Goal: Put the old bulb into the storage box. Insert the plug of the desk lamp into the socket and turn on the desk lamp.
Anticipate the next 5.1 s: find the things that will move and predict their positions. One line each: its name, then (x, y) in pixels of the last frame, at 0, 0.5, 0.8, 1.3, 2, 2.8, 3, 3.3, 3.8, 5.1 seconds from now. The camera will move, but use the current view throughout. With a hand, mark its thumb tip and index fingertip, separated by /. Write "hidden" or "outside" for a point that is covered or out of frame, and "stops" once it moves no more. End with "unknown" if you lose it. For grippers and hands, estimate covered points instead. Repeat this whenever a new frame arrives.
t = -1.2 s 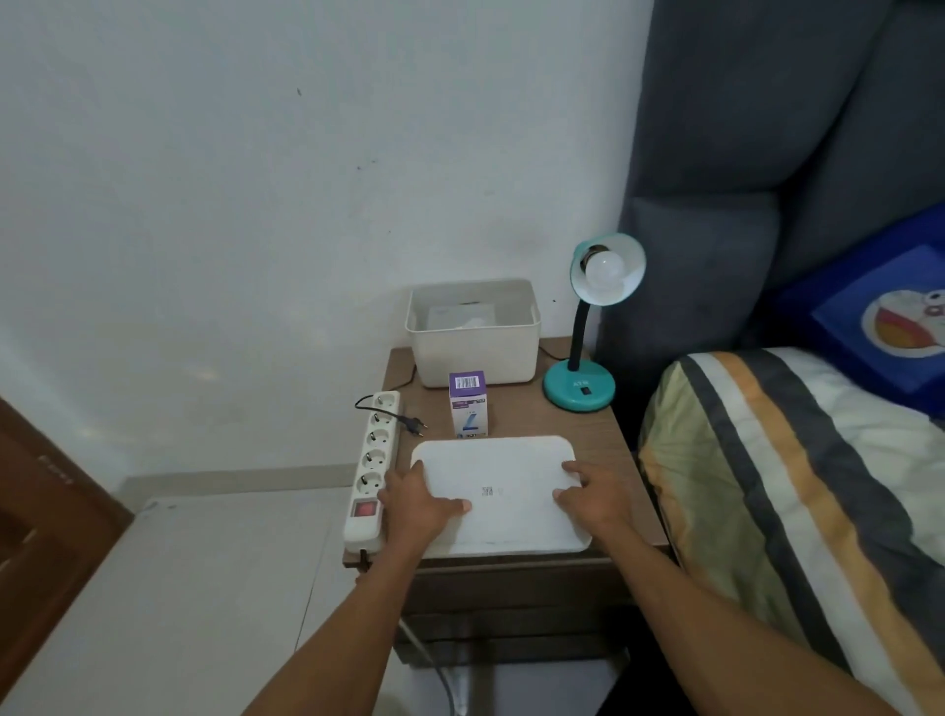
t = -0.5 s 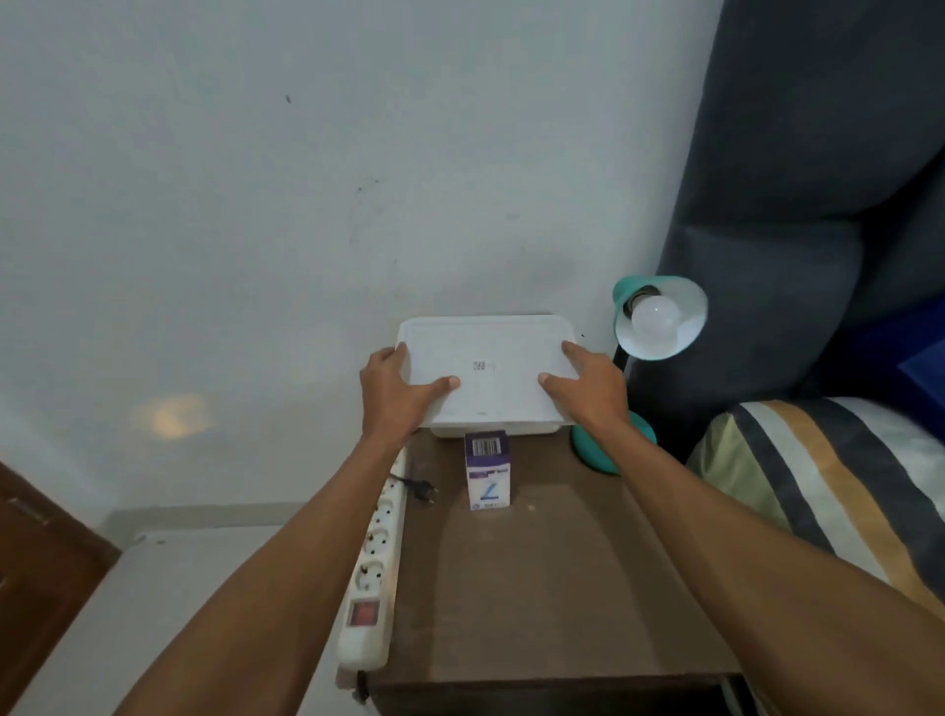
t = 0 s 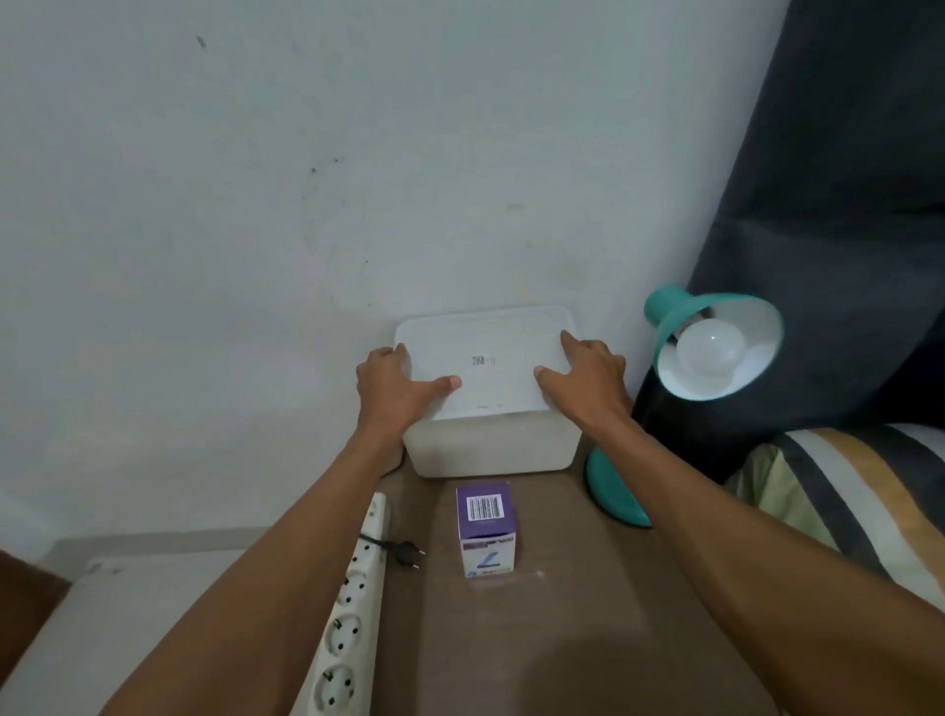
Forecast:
black lamp plug with cord: (406, 554) (406, 554) (406, 554) (406, 554) (398, 536) (359, 544) stops
left hand: (459, 379)/(406, 362) (461, 384)/(408, 367) (456, 383)/(409, 368) (388, 552)/(348, 507) (392, 643)/(340, 545) (394, 636)/(348, 546) (393, 635)/(351, 548) (394, 636)/(341, 544) (443, 678)/(431, 616) (642, 535)/(626, 490)
right hand: (543, 365)/(572, 329) (543, 373)/(571, 341) (547, 371)/(570, 343) (393, 474)/(388, 457) (381, 549)/(376, 545) (346, 553)/(347, 553) (351, 551)/(352, 551) (351, 551)/(352, 544) (492, 662)/(487, 627) (662, 532)/(657, 499)

